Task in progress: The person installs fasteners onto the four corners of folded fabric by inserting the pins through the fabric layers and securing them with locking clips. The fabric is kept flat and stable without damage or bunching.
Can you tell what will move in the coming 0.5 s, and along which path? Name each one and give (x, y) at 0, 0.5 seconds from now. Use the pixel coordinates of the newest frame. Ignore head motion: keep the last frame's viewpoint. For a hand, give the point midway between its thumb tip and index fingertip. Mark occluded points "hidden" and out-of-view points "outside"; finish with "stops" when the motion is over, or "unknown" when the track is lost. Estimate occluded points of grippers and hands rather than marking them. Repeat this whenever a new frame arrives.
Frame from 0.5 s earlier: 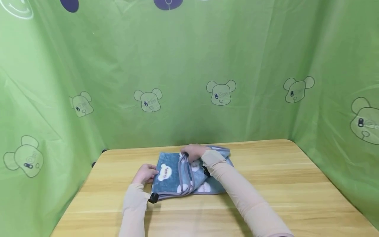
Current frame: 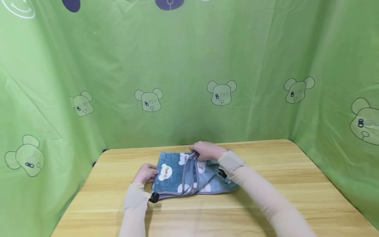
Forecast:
right hand: (206, 156) (228, 168)

